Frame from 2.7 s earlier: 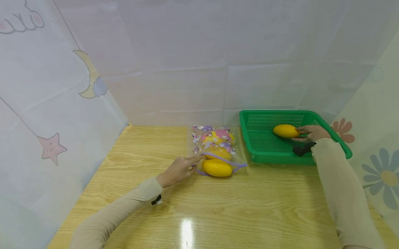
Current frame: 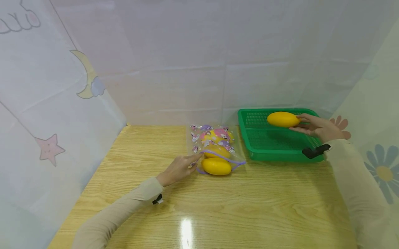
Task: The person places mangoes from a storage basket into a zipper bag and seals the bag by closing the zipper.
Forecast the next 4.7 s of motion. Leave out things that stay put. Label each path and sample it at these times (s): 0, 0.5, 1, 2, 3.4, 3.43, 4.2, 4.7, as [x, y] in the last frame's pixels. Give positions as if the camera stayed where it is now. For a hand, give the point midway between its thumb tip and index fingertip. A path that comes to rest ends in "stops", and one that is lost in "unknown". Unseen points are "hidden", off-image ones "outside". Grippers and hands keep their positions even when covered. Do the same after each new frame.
yellow mango: [283, 120] [282, 120] [281, 119] [276, 124] [261, 134] [261, 135] [252, 145] [246, 153]

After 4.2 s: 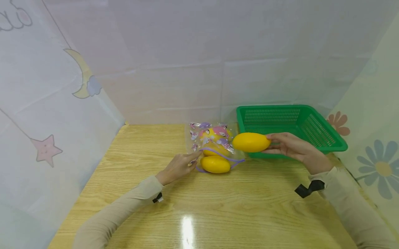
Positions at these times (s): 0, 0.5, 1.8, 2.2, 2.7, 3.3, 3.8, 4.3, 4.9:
yellow mango: [251, 142] [245, 151] [229, 172] [226, 177] [223, 177] [220, 172] [218, 167] [216, 165] [214, 163]
yellow mango: [216, 164] [216, 164] [216, 164] [216, 164] [215, 163] [214, 160] [215, 155] [215, 153] [214, 150]
right hand: [270, 139] [263, 147] [245, 167] [242, 172] [239, 174] [236, 170] [234, 164] [232, 164] [230, 162]

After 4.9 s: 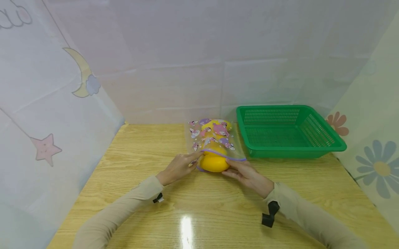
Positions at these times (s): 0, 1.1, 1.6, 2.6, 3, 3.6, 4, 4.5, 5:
yellow mango: [214, 163] [213, 162] [213, 162] [214, 163] [214, 163] [214, 163] [214, 163] [214, 161] [212, 153]
left hand: [205, 159] [205, 160] [204, 159] [204, 161] [204, 162] [203, 161] [202, 160] [201, 157] [196, 149]
right hand: [230, 161] [227, 163] [232, 164] [239, 164] [241, 165] [243, 165] [244, 164] [244, 161] [244, 151]

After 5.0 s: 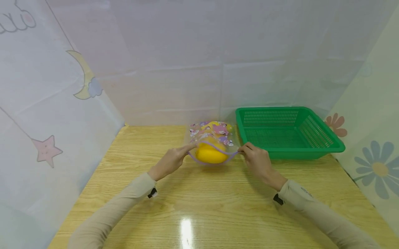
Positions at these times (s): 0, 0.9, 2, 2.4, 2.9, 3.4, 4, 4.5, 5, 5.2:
yellow mango: [212, 154] [212, 137] [213, 141] [211, 130] [209, 137] stops
left hand: [196, 150] [190, 139] [190, 139] [188, 129] stops
right hand: [244, 152] [252, 131] [253, 136] [253, 123] [254, 128] [257, 128] [257, 127] [247, 124] [232, 125] [226, 126]

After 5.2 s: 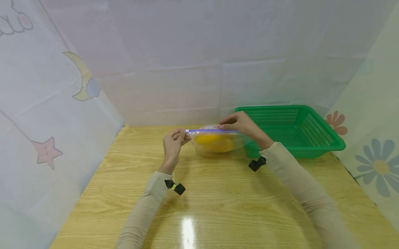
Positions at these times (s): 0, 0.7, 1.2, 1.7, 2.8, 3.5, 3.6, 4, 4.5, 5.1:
right hand: [225, 125] [201, 128] [194, 132] [191, 132] [192, 133] [198, 132] [198, 132] [199, 132] [198, 132] [203, 132]

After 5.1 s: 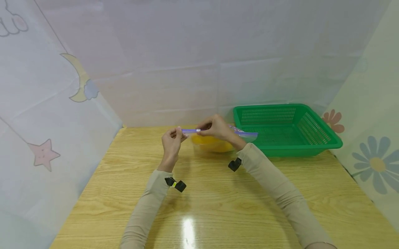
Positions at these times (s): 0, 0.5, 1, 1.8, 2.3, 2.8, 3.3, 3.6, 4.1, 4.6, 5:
right hand: [201, 132] [205, 132] [208, 132] [210, 132] [211, 132] [210, 133] [214, 133] [217, 133] [222, 132] [227, 131] [232, 131]

